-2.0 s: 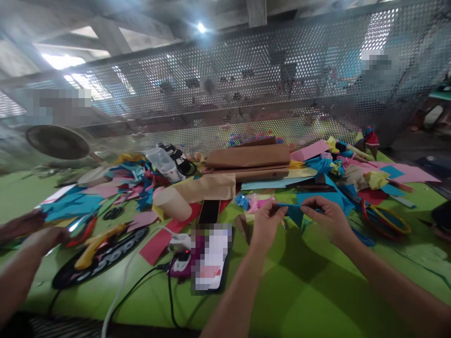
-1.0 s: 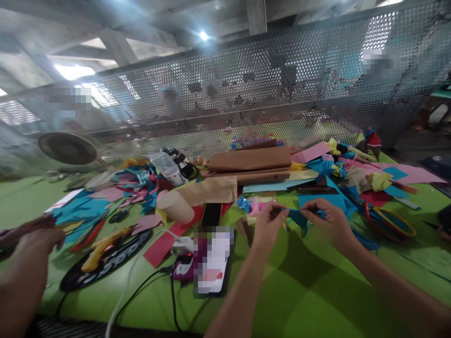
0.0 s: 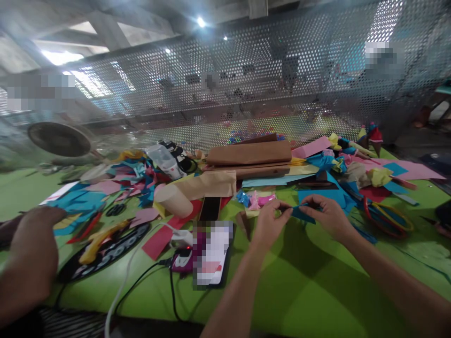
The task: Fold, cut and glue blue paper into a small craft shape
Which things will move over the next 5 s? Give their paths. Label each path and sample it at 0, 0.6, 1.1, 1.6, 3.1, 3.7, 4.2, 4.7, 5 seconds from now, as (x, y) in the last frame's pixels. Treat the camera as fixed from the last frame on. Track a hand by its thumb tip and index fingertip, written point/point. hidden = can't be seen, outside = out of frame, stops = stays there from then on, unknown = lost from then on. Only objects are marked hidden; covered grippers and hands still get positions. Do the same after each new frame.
small folded blue paper: (302, 215) (302, 213) (299, 212) (296, 212) (293, 203) (281, 197) (256, 190) (268, 194) (284, 200)
yellow-orange pencil: (283, 219) (283, 219) (283, 219) (283, 219) (283, 219) (283, 219) (283, 219) (291, 213) (308, 203)
left hand: (292, 210)/(291, 210) (292, 215)/(295, 213) (293, 212)/(294, 210) (292, 209)/(291, 210) (293, 209)/(288, 209) (284, 203)/(281, 202) (261, 193)/(257, 195) (275, 201)/(269, 199) (292, 208)/(284, 204)
right hand: (299, 207)/(301, 208) (300, 205)/(302, 207) (299, 206)/(300, 206) (298, 207)/(299, 206) (296, 210)/(302, 211) (294, 212)/(298, 217) (290, 223)/(290, 223) (310, 219)/(303, 216) (325, 214)/(322, 208)

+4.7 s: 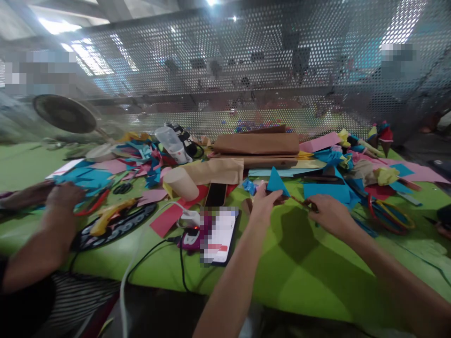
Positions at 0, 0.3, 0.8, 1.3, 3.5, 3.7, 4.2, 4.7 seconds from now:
small folded blue paper: (276, 183) (291, 190) (298, 196) (316, 201) (317, 209) (314, 209) stops
yellow-orange pencil: (300, 202) (318, 193) (326, 235) stops
left hand: (284, 190)/(277, 188) (299, 198)/(291, 195) (305, 197)/(302, 191) (314, 204)/(313, 202) (317, 210)/(316, 208) (313, 207)/(314, 208) stops
right hand: (315, 211)/(307, 207) (332, 206)/(328, 200) (325, 212)/(317, 202) (325, 204)/(326, 203) unknown

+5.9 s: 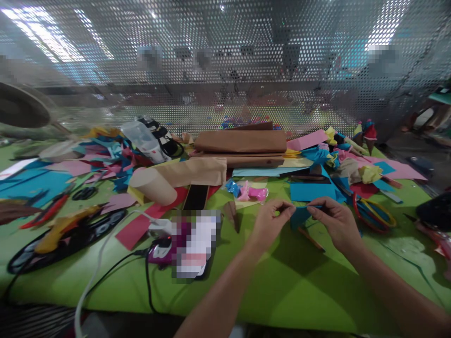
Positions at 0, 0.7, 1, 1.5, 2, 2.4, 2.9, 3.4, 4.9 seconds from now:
small folded blue paper: (300, 216) (298, 207) (297, 205) (292, 204) (297, 210) (301, 213) (297, 216) (296, 217) (297, 210)
right hand: (307, 208)/(308, 207) (300, 213)/(306, 214) (300, 213)/(304, 214) (297, 219)/(302, 222) (301, 213)/(302, 211) (304, 210)/(305, 207) (303, 211)/(305, 209) (302, 212)/(305, 212) (305, 208)/(307, 208)

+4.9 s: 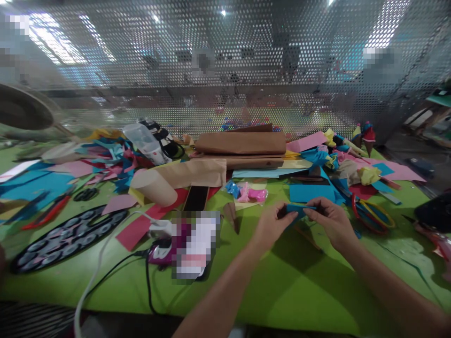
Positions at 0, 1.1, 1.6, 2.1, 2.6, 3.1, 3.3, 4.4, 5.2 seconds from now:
small folded blue paper: (296, 211) (298, 203) (300, 217) (301, 210) (289, 199) (292, 202) (295, 208) (300, 214) (298, 203)
left hand: (297, 213)/(296, 216) (293, 207)/(291, 215) (296, 215)/(296, 215) (295, 208)/(294, 207) (289, 204)/(285, 211) (292, 207)/(288, 213) (294, 210)/(285, 218) (304, 223)/(298, 220) (299, 216)/(299, 217)

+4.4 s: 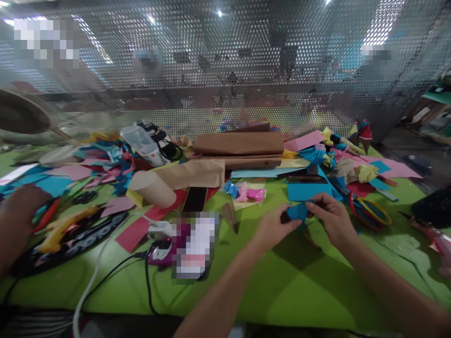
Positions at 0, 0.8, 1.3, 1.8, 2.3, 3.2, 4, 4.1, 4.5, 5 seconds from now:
small folded blue paper: (297, 212) (296, 202) (298, 204) (295, 210) (292, 204) (287, 204) (285, 202) (284, 202) (291, 206) (297, 208)
left hand: (301, 221)/(296, 219) (296, 214)/(296, 215) (297, 216)/(288, 223) (290, 206)/(288, 207) (289, 207)/(283, 208) (288, 207)/(285, 204) (285, 204)/(280, 201) (283, 204)/(277, 198) (286, 202)/(286, 205) (291, 208)/(293, 207)
right hand: (306, 204)/(310, 206) (302, 205)/(309, 210) (304, 204)/(311, 210) (296, 212)/(308, 218) (296, 213)/(301, 214) (298, 219)/(293, 214) (295, 219)/(294, 215) (296, 218)/(296, 215) (299, 213)/(299, 210) (304, 208)/(306, 205)

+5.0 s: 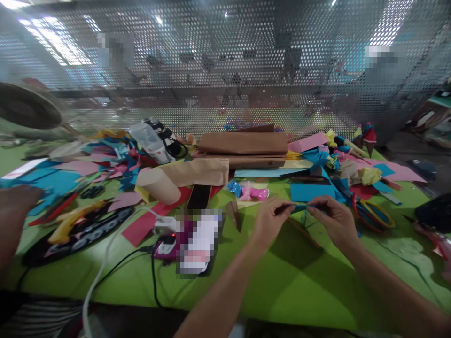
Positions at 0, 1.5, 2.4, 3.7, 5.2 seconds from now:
small folded blue paper: (301, 207) (301, 213) (293, 243) (292, 242) (292, 237)
yellow-orange pencil: (309, 237) (309, 237) hidden (292, 256) (304, 251)
left hand: (295, 208)/(297, 207) (298, 212)/(300, 211) (282, 245)/(290, 243) (285, 267)/(297, 248) (292, 262)/(299, 255)

